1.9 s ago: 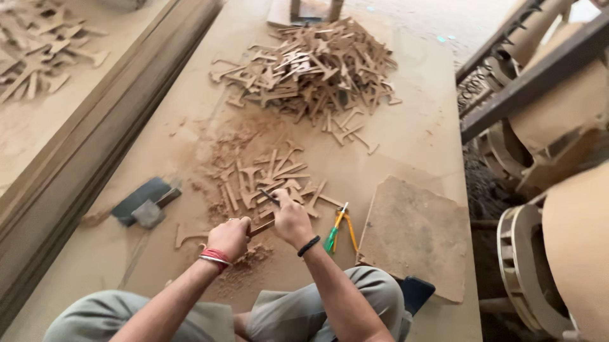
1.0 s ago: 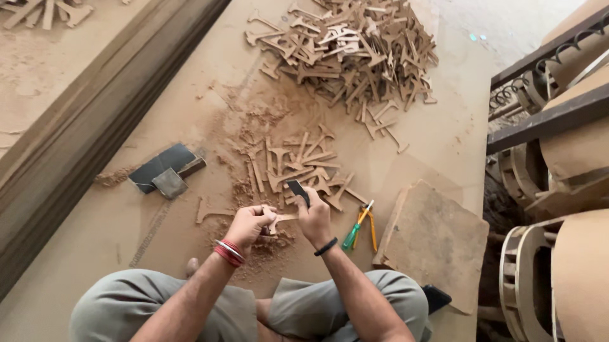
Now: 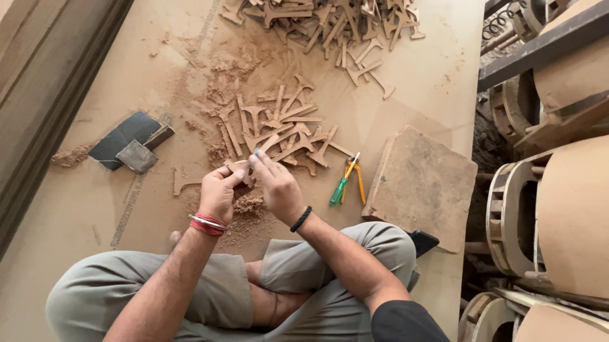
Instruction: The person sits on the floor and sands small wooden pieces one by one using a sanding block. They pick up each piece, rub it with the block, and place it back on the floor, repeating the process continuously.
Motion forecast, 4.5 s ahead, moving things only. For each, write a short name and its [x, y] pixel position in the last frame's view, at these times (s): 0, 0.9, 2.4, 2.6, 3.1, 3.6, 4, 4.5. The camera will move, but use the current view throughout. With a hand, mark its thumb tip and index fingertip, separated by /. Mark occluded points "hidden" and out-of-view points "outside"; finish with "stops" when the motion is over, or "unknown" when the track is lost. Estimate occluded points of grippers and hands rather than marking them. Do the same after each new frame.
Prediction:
blue and black sanding block: [258, 156] [287, 140] [257, 162] [288, 140] [254, 157] [271, 140] [285, 133] [269, 146]
T-shaped wooden piece: [257, 155] [266, 166] [257, 165] [264, 164] [269, 158] [253, 166] [258, 164] [252, 170]
left hand: [242, 167]/[248, 161] [247, 176]/[252, 173] [245, 175]/[246, 175] [248, 179]/[251, 181] [243, 170]/[249, 178] [232, 170]/[237, 177] [234, 172]/[244, 178] [238, 173]/[245, 183]
right hand: [268, 174]/[256, 152] [286, 165]/[278, 138] [263, 181]/[251, 159] [286, 165]/[277, 140] [271, 171]/[256, 153] [271, 167]/[264, 149] [285, 151]/[273, 134] [273, 168]/[263, 146]

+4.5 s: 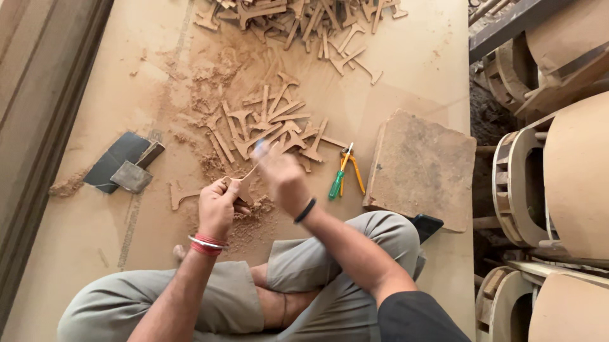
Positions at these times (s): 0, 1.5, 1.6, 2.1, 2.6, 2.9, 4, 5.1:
blue and black sanding block: [261, 148] [266, 145] [272, 140] [239, 161] [253, 144] [250, 152] [245, 165] [225, 195]
T-shaped wooden piece: [248, 174] [253, 174] [256, 173] [252, 155] [245, 166] [243, 177] [202, 168] [197, 171]
left hand: [235, 179]/[243, 187] [246, 187]/[248, 186] [244, 186]/[247, 185] [229, 181]/[234, 177] [233, 182]/[236, 175] [253, 202]/[252, 180] [222, 172]/[227, 168] [216, 173]/[220, 168]
right hand: [267, 170]/[254, 149] [273, 166]/[258, 148] [277, 164]/[264, 144] [259, 174]/[245, 154] [264, 163]/[249, 148] [268, 166]/[251, 153] [257, 191]/[241, 170] [245, 206]/[225, 193]

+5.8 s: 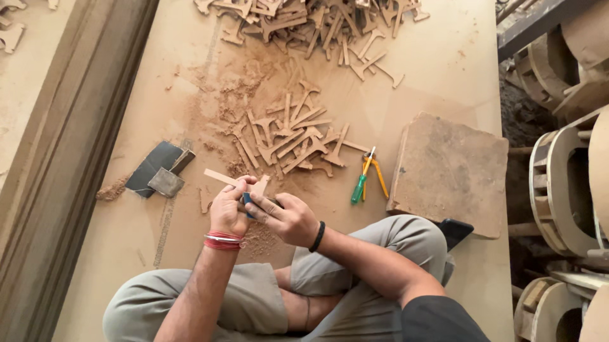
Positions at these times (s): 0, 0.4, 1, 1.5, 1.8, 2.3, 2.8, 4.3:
blue and black sanding block: [248, 202] [251, 195] [248, 202] [270, 166] [261, 176] [248, 205] [263, 175] [263, 182]
T-shaped wooden piece: [231, 181] [235, 184] [228, 174] [225, 176] [225, 179] [243, 184] [224, 175] [254, 188]
left hand: [241, 176]/[248, 175] [245, 180]/[253, 178] [244, 179]/[248, 176] [245, 178]/[250, 175] [243, 180]/[250, 177] [246, 181]/[256, 180] [244, 182]/[248, 176] [267, 202]/[260, 178]
right hand: [272, 202]/[252, 194] [272, 202]/[256, 196] [270, 205]/[251, 198] [280, 192]/[266, 174] [273, 197]/[258, 186] [268, 212]/[254, 211] [274, 196]/[264, 180] [279, 194]/[263, 179]

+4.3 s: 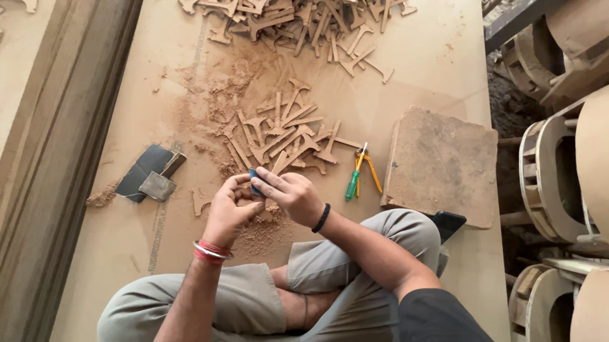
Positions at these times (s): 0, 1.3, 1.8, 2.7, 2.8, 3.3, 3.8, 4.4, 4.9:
blue and black sanding block: [256, 181] [263, 180] [272, 153] [297, 139] [299, 137] [330, 121] [322, 123] [298, 139] [277, 160]
T-shaped wooden piece: [247, 188] [254, 192] [255, 177] [158, 152] [60, 90] hidden hidden hidden hidden
T-shaped wooden piece: [298, 152] [298, 152] hidden hidden hidden hidden [302, 138] [245, 188] [264, 178]
left hand: [262, 202]/[253, 178] [255, 192]/[254, 189] [235, 187]/[236, 182] [176, 140]/[181, 141] [54, 103]/[57, 110] [261, 157]/[258, 151] [317, 140]/[314, 137] [228, 165]/[220, 156] [252, 181]/[248, 175]
right hand: [273, 193]/[257, 179] [285, 186]/[271, 171] [283, 168]/[268, 154] [311, 148]/[293, 132] [315, 147]/[298, 129] [338, 131]/[332, 111] [330, 131]/[322, 114] [308, 146]/[297, 132] [295, 177]/[276, 154]

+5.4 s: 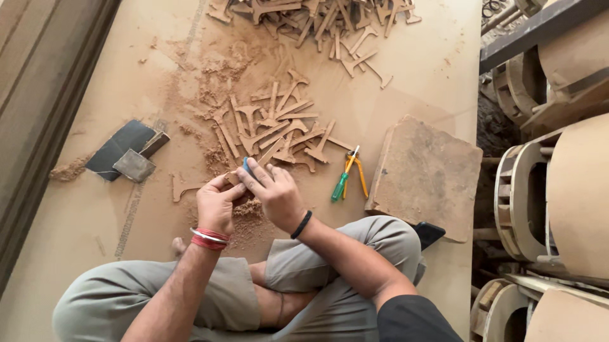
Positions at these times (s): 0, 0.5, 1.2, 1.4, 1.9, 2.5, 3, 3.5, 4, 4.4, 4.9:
blue and black sanding block: [249, 168] [270, 144] [255, 158] [275, 143] [255, 173] [290, 129] [257, 166] [273, 153] [253, 170] [245, 165] [239, 167]
T-shaped wooden piece: [257, 164] [253, 173] [257, 165] [257, 169] [264, 163] [260, 165] [255, 174] [255, 175] [260, 172] [247, 173] [251, 161]
left hand: [243, 182]/[240, 172] [241, 184]/[240, 171] [233, 183]/[238, 172] [236, 182]/[241, 170] [235, 186]/[242, 174] [239, 186]/[239, 172] [240, 188]/[240, 172] [239, 188]/[238, 172] [235, 185]/[230, 160] [238, 184]/[237, 179] [228, 182]/[231, 185]
right hand: [264, 179]/[247, 160] [276, 165]/[262, 146] [273, 168]/[253, 153] [279, 160]/[267, 140] [264, 180]/[249, 168] [291, 155]/[278, 137] [271, 179]/[257, 162] [281, 172]/[267, 158] [262, 181]/[252, 169] [254, 186]/[243, 170] [253, 180]/[241, 158]

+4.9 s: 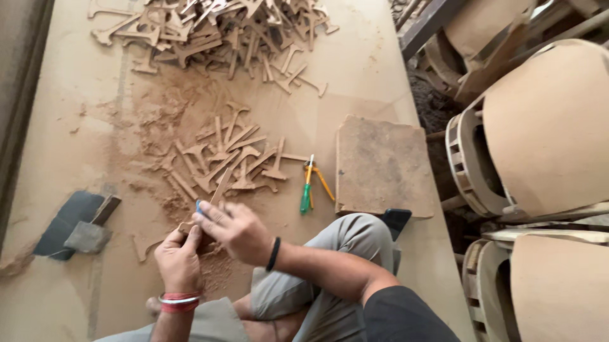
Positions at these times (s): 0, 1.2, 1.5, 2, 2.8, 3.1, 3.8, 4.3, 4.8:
blue and black sanding block: [202, 208] [220, 184] [222, 198] [203, 208] [213, 209] [199, 212] [202, 221] [199, 231] [211, 211]
T-shaped wooden piece: [215, 198] [215, 204] [209, 213] [217, 197] [226, 203] [226, 206] [163, 231] [161, 223] [189, 226]
left hand: [198, 225]/[202, 226] [194, 229]/[199, 232] [193, 229]/[201, 232] [201, 228]/[199, 226] [203, 229]/[200, 224] [215, 238]/[209, 220] [188, 222]/[192, 215] [186, 220]/[195, 217] [194, 220]/[206, 214]
right hand: [219, 216]/[201, 198] [227, 196]/[212, 187] [230, 221]/[208, 214] [227, 218]/[208, 205] [236, 222]/[213, 211] [227, 217]/[205, 206] [224, 240]/[203, 230] [226, 234]/[203, 231] [225, 231]/[211, 224]

